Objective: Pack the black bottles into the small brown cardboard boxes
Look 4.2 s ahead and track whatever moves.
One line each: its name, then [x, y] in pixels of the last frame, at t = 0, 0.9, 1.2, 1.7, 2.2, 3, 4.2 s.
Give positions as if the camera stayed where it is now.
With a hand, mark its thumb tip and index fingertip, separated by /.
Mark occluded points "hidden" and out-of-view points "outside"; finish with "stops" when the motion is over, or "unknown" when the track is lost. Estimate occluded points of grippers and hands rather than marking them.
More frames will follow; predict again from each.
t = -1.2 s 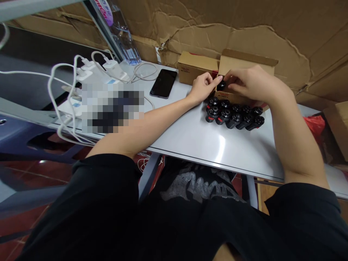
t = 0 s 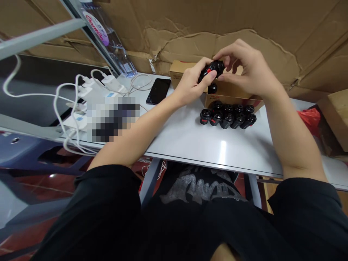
black bottle with red label: [213, 70] [214, 80] [216, 78] [222, 79] [223, 78] [222, 79] [222, 81]
left hand: [217, 70]/[214, 72] [218, 90]/[216, 64] [214, 89]/[212, 62] [210, 78]/[196, 89] [216, 82]/[198, 94] [213, 81]/[196, 94] [209, 77]/[196, 89]
right hand: [214, 81]/[209, 62] [206, 92]/[213, 76] [205, 87]/[211, 77] [213, 83]/[222, 76] [214, 83]/[220, 76] [214, 87]/[221, 75] [219, 86]/[221, 79]

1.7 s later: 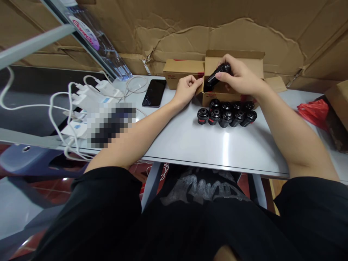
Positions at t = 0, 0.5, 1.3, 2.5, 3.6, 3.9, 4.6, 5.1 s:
black smartphone: [154, 93] [154, 93] [154, 93] [154, 93] [154, 98] [155, 100] [161, 99] [161, 99]
left hand: [207, 75]/[193, 87] [213, 79]/[195, 93] [210, 77]/[193, 92] [206, 74]/[193, 87] unknown
right hand: [208, 79]/[219, 71] [211, 80]/[217, 71] [210, 83]/[218, 70] [216, 82]/[218, 75] [214, 81]/[218, 73] [213, 82]/[217, 74] stops

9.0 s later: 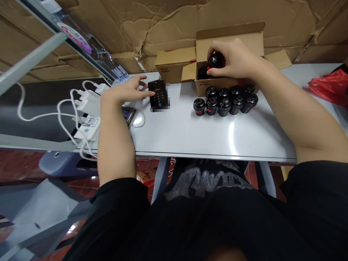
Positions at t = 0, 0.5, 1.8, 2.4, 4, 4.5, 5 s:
black bottle with red label: [215, 62] [215, 61] [215, 61] [215, 61] [213, 57] [217, 57] [211, 53]
left hand: [156, 94]/[146, 76] [159, 98]/[148, 76] [153, 88]/[146, 75] [153, 92]/[148, 77] [173, 97]/[149, 74] [174, 55]/[171, 63] [192, 66]/[190, 70]
right hand: [209, 76]/[207, 64] [209, 76]/[205, 63] [211, 74]/[206, 58] [212, 74]/[207, 59] [207, 71]/[203, 58] [211, 69]/[211, 58] [202, 65]/[202, 55]

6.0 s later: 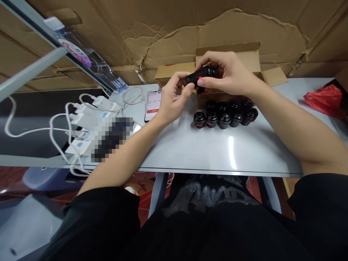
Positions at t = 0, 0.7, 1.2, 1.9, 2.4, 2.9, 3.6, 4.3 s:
black bottle with red label: [202, 77] [201, 79] [202, 88] hidden hidden [200, 92] stops
black bottle with red label: [211, 107] [211, 107] [211, 107] [210, 104] [221, 80] [239, 62] [238, 67] [237, 69]
right hand: [189, 88]/[196, 77] [219, 74]/[223, 78] [226, 88]/[230, 95] [225, 88]/[229, 95] [214, 84]/[209, 75] [248, 53]/[225, 57] [228, 70]/[233, 68] [234, 59]/[231, 72]

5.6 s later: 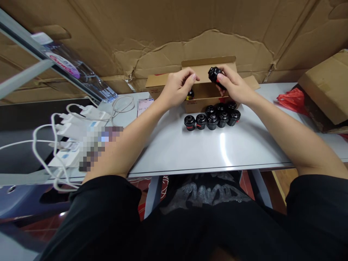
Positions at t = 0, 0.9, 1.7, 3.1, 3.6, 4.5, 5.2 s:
black bottle with red label: [216, 78] [213, 82] [212, 85] [200, 80] [198, 93] hidden [201, 99]
left hand: [197, 71]/[198, 83] [208, 84]/[208, 77] [210, 86]/[210, 79] [202, 77]/[202, 71] [201, 98]/[208, 94] [210, 111]/[209, 102] [201, 110]/[194, 100]
right hand: [214, 74]/[212, 78] [213, 82]/[208, 84] [210, 91]/[201, 83] [215, 75]/[207, 69] [211, 83]/[208, 81] [208, 93]/[206, 93] [207, 95]/[206, 95]

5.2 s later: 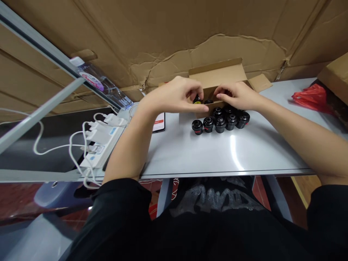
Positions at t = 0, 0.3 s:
left hand: [208, 113]/[201, 104] [197, 136]/[195, 130]

